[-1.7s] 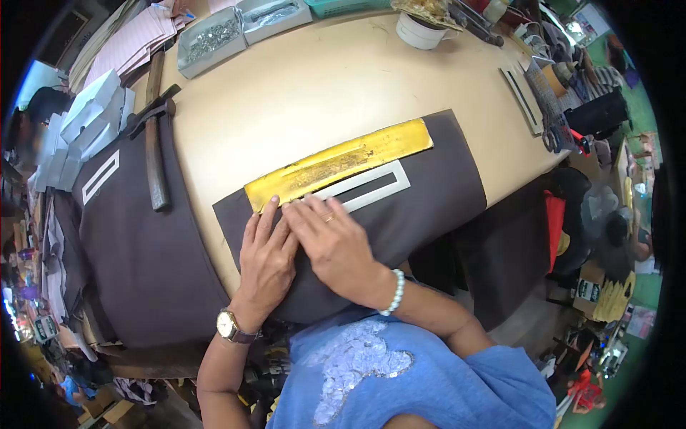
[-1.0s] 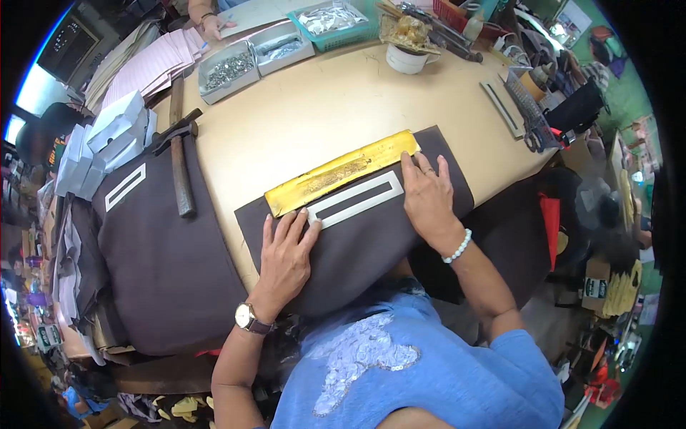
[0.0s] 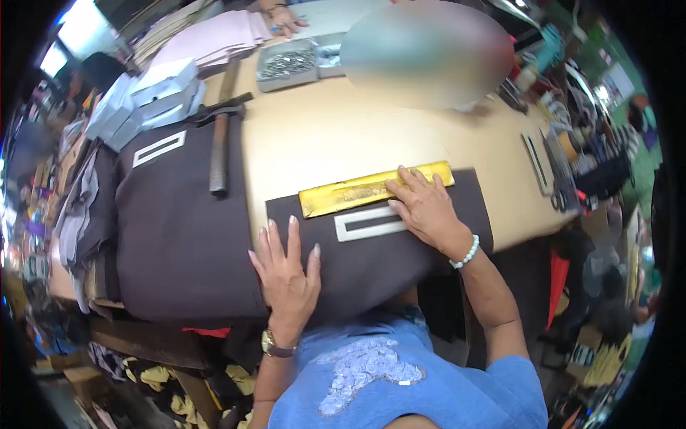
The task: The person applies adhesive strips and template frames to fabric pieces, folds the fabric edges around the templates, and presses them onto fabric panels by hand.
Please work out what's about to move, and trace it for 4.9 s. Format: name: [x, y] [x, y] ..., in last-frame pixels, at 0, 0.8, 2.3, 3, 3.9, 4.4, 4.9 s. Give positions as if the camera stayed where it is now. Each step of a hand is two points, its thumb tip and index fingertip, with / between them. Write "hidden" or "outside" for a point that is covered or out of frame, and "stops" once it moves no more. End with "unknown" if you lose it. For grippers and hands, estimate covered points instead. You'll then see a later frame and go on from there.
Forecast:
yellow strip template: [375, 188] [374, 100] stops
dark brown fabric panel: [373, 257] [340, 245] [192, 222] [200, 213] [186, 224] stops
white rectangular slotted frame: [382, 221] [312, 215] [155, 147] stops
hammer with wooden handle: [220, 147] [220, 147] hidden [233, 115] [184, 133] [222, 144] [216, 148]
left hand: [311, 251]/[292, 219] [239, 300]/[211, 269] [146, 145]/[122, 146] [186, 129]/[159, 133] stops
right hand: [398, 198]/[393, 175] [438, 180]/[445, 183] [217, 125]/[217, 111] [220, 129]/[230, 99] [171, 123]/[165, 100] [204, 135]/[209, 126] [340, 225]/[345, 185]

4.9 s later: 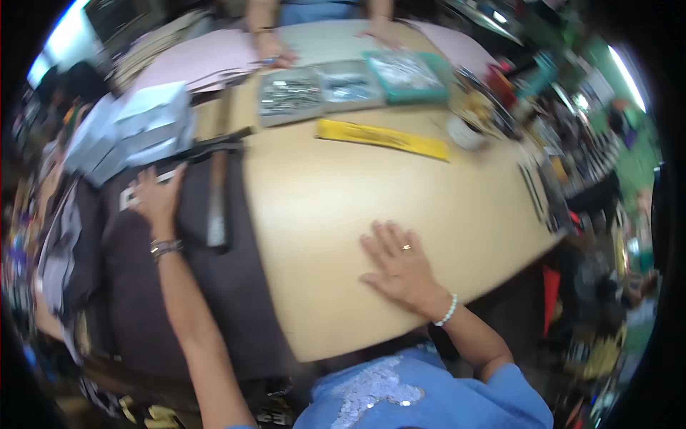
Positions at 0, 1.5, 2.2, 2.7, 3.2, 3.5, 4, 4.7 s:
yellow strip template: [383, 138] [383, 138] [383, 138] [381, 136] [392, 179] [393, 247] [393, 244] [390, 240]
dark brown fabric panel: hidden [460, 237] [422, 262] [402, 284] stops
left hand: [183, 169]/[149, 169] [442, 294]/[428, 268] [434, 309]/[418, 260] [437, 322]/[419, 281] [440, 321]/[422, 285] [427, 310]/[407, 276] [356, 290]/[333, 267] [358, 289]/[332, 268]
right hand: [364, 277]/[367, 237] [532, 200]/[509, 177] [453, 282]/[475, 251] [394, 145]/[398, 128] [420, 175]/[421, 169] [457, 232]/[462, 220] [468, 244]/[470, 230] [459, 248]/[463, 232]

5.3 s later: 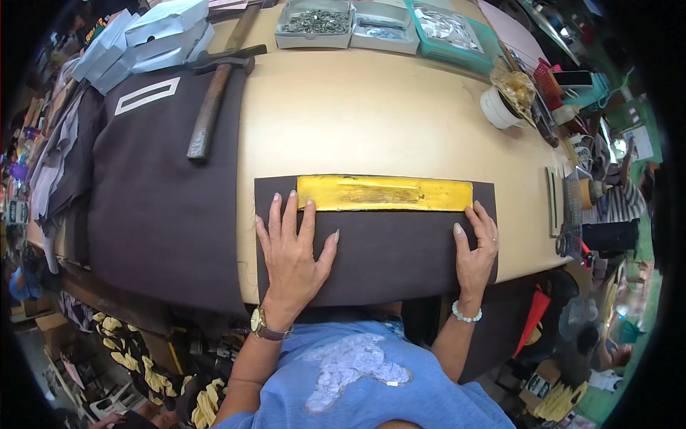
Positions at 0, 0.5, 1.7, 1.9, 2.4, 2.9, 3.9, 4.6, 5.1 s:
white rectangular slotted frame: [555, 201] [555, 201] [555, 201] [555, 201] [555, 201] [555, 201] [551, 202] [572, 184] [487, 200]
left hand: [329, 237]/[310, 202] [328, 237]/[309, 202] [329, 238]/[312, 204] [329, 238]/[311, 204] [328, 238]/[312, 204] [329, 227]/[324, 196] [334, 215]/[337, 195] [333, 215]/[338, 195] [330, 196]/[331, 194]
right hand: [459, 228]/[469, 209] [456, 229]/[469, 209] [453, 230]/[465, 210] [453, 229]/[465, 209] [452, 229]/[465, 209] [462, 211]/[467, 207] [557, 227]/[558, 225] [577, 217]/[587, 210] [526, 225]/[530, 210]

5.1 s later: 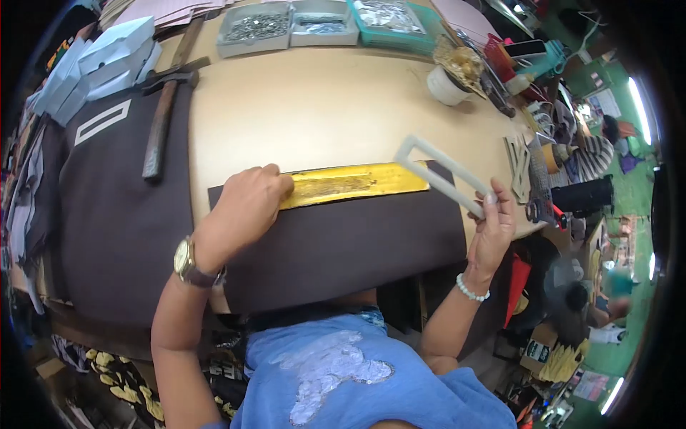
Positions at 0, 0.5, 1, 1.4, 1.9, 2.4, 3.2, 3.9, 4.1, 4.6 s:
yellow strip template: [341, 182] [341, 182] [341, 182] [341, 182] [341, 182] [341, 182] [341, 182] [341, 182] [341, 182] [327, 92]
white rectangular slotted frame: [443, 176] [351, 217] [346, 215] stops
left hand: [279, 195]/[280, 193] [276, 201]/[278, 189] [287, 220]/[279, 189] [285, 219]/[279, 189] [285, 221]/[279, 190] [286, 221]/[287, 199] [265, 248]/[300, 224] [279, 256]/[290, 227] [250, 265]/[257, 236] [263, 250]/[225, 222]
right hand: [487, 196]/[489, 180] [395, 203]/[396, 182] [395, 201]/[396, 181] [403, 206]/[414, 185] [400, 209]/[415, 188] [401, 216]/[398, 205] [409, 221]/[416, 192] [406, 241]/[406, 214] [423, 223]/[424, 201] [374, 121]/[383, 93]

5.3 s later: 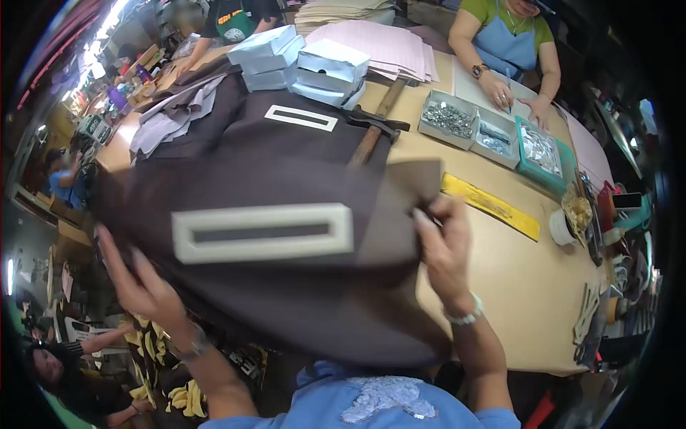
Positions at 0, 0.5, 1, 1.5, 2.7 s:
dark brown fabric panel: [289, 263] [275, 220] [290, 199] [293, 202] [287, 195]
white rectangular slotted frame: [263, 233] [270, 140] [301, 121] stops
hammer with wooden handle: [364, 150] [364, 150] hidden hidden [329, 157]
left hand: [136, 248]/[109, 220] [208, 141]/[205, 114] [287, 109]/[270, 94] [326, 114]/[296, 98] [333, 121]/[303, 104]
right hand: [423, 213]/[436, 217] [349, 168]/[357, 149] [361, 150]/[377, 134] [378, 141]/[386, 127] [333, 126]/[346, 110]

